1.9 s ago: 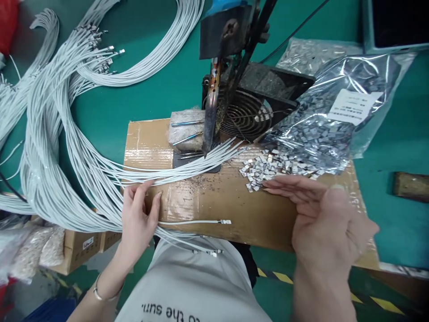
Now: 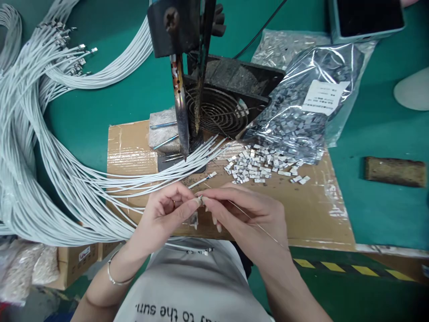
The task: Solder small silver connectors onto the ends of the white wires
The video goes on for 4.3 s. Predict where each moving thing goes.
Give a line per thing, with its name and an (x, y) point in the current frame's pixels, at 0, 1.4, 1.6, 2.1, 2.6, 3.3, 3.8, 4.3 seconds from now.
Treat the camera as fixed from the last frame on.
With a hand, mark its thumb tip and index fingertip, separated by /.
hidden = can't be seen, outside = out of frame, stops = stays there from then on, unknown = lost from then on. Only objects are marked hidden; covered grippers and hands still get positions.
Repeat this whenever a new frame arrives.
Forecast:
small silver connector: (202, 199) (203, 202) (203, 199) (200, 195) (213, 190) (201, 196) (196, 196) (207, 197)
thin solder wire: (258, 224) (244, 238) (247, 227) (241, 240) (262, 215) (256, 220) (238, 224) (268, 223)
left hand: (202, 197)/(194, 209) (199, 198)/(195, 220) (199, 196)/(198, 214) (197, 190)/(197, 196) (192, 188)/(192, 193) (195, 191)/(194, 200) (196, 187)/(190, 199) (197, 197)/(196, 204)
right hand: (204, 198)/(197, 198) (203, 203)/(202, 207) (203, 198)/(202, 204) (205, 202)/(196, 198) (213, 188)/(210, 191) (202, 194)/(197, 192) (198, 197)/(192, 199) (208, 195)/(199, 199)

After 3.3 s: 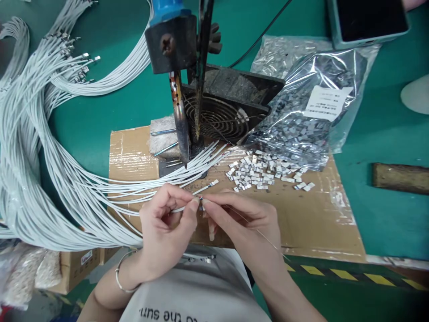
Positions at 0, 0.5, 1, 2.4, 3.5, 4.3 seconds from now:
white wire: (178, 210) (177, 213) (182, 213) (179, 210) (168, 191) (165, 182)
small silver connector: (202, 205) (197, 204) (208, 206) (206, 202) (192, 175) (190, 167)
thin solder wire: (258, 232) (239, 235) (270, 235) (265, 229) (243, 218) (238, 208)
left hand: (196, 199)/(195, 208) (197, 195)/(191, 208) (198, 205)/(197, 212) (199, 204)/(200, 209) (189, 181)/(185, 184) (185, 172)/(181, 175)
right hand: (203, 202)/(198, 201) (199, 206)/(193, 207) (209, 203)/(200, 208) (212, 193)/(202, 192) (206, 191)/(212, 200) (204, 175)/(209, 189)

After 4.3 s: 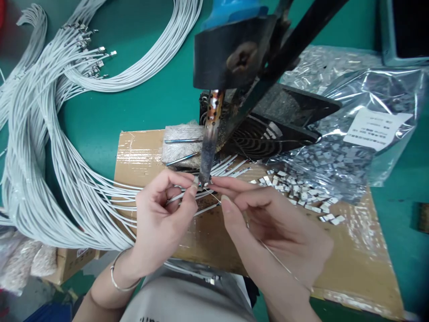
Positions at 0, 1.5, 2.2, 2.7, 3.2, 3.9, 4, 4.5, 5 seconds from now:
right hand: (222, 196)/(228, 215) (221, 199)/(223, 214) (216, 204)/(221, 213) stops

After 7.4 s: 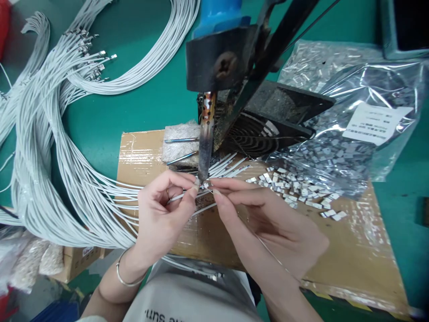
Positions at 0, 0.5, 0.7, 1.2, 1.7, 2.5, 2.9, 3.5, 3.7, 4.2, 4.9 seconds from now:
white wire: (176, 197) (176, 197) (176, 197) (176, 198) (184, 224) (210, 208) stops
white wire: hidden hidden hidden hidden hidden (139, 210) (193, 250) (180, 214) (179, 214) (180, 219) (182, 227)
small silver connector: (205, 185) (206, 185) (205, 186) (205, 187) (213, 213) (229, 200) stops
small silver connector: hidden hidden hidden hidden hidden hidden (252, 208) (220, 206) (206, 211) (207, 216) (212, 231)
thin solder wire: (258, 238) (257, 238) (255, 239) (254, 239) (408, 235) (348, 276) (311, 288) (278, 260) (267, 259) (272, 263) (269, 258)
left hand: (199, 188)/(198, 194) (197, 189)/(198, 195) (196, 189)/(197, 195) (198, 190)/(196, 196) (198, 218)/(201, 221) (151, 212)/(157, 213) (211, 249)/(218, 256) (206, 208)/(203, 217) (202, 207)/(199, 218) (208, 211)/(199, 226) (204, 222)/(198, 232)
right hand: (216, 198)/(218, 204) (215, 199)/(216, 201) (215, 198)/(213, 200) (215, 200)/(216, 205) outside/(348, 196) (272, 211)/(267, 214) (257, 210)/(253, 212) (224, 210)/(216, 212) (213, 212)/(202, 215) (211, 216)/(200, 215) (208, 224)/(207, 230)

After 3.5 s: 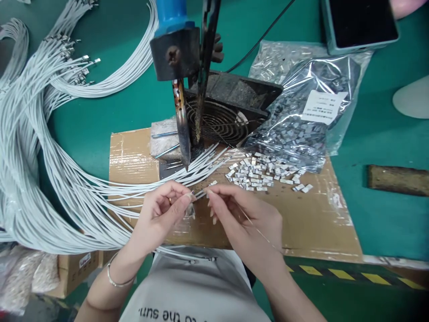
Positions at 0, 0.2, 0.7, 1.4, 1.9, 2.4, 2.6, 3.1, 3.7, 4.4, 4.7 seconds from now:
white wire: (171, 202) (170, 202) (171, 205) (173, 213) (181, 210) (173, 213) (170, 210) (177, 206) (174, 205) (174, 203) (174, 201)
small silver connector: (206, 191) (194, 196) (194, 200) (199, 212) (202, 206) (192, 202) (193, 200) (200, 203) (206, 199) (201, 200) (205, 200)
thin solder wire: (256, 229) (246, 228) (249, 229) (246, 226) (265, 244) (220, 231) (224, 233) (257, 221) (258, 217) (256, 226) (258, 224)
left hand: (193, 193)/(192, 202) (190, 193)/(189, 204) (195, 195)/(189, 210) (192, 205)/(189, 217) (192, 211)/(194, 213) (188, 202)/(190, 209) (191, 196)/(190, 202) (194, 203)/(194, 206) (191, 200)/(190, 205) stops
right hand: (210, 194)/(203, 197) (200, 197)/(190, 200) (199, 200)/(187, 199) (196, 206)/(196, 212) (206, 205)/(202, 217) (197, 205)/(188, 205) (197, 205)/(185, 201) (202, 200)/(192, 197) (208, 195)/(202, 196) (205, 200)/(198, 201) (208, 197)/(202, 199)

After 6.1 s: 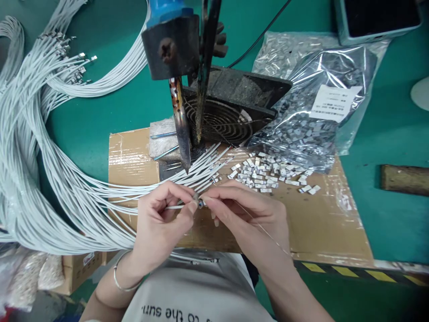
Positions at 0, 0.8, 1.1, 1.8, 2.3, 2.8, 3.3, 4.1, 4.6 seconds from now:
white wire: (175, 207) (167, 192) (167, 187) stops
small silver connector: (201, 203) (193, 180) (192, 175) stops
thin solder wire: (259, 225) (246, 225) (243, 221) (242, 219) (241, 215) stops
left hand: (195, 202)/(193, 208) (186, 186)/(184, 190) (185, 181)/(183, 184) (185, 180)/(183, 184) (184, 176)/(182, 181) stops
right hand: (205, 197)/(200, 203) (216, 193)/(220, 205) (207, 194)/(211, 198) (207, 190)/(212, 198) (204, 188)/(209, 194) (205, 188)/(211, 194) (206, 183)/(210, 194) (204, 188)/(208, 193) (204, 187)/(208, 192)

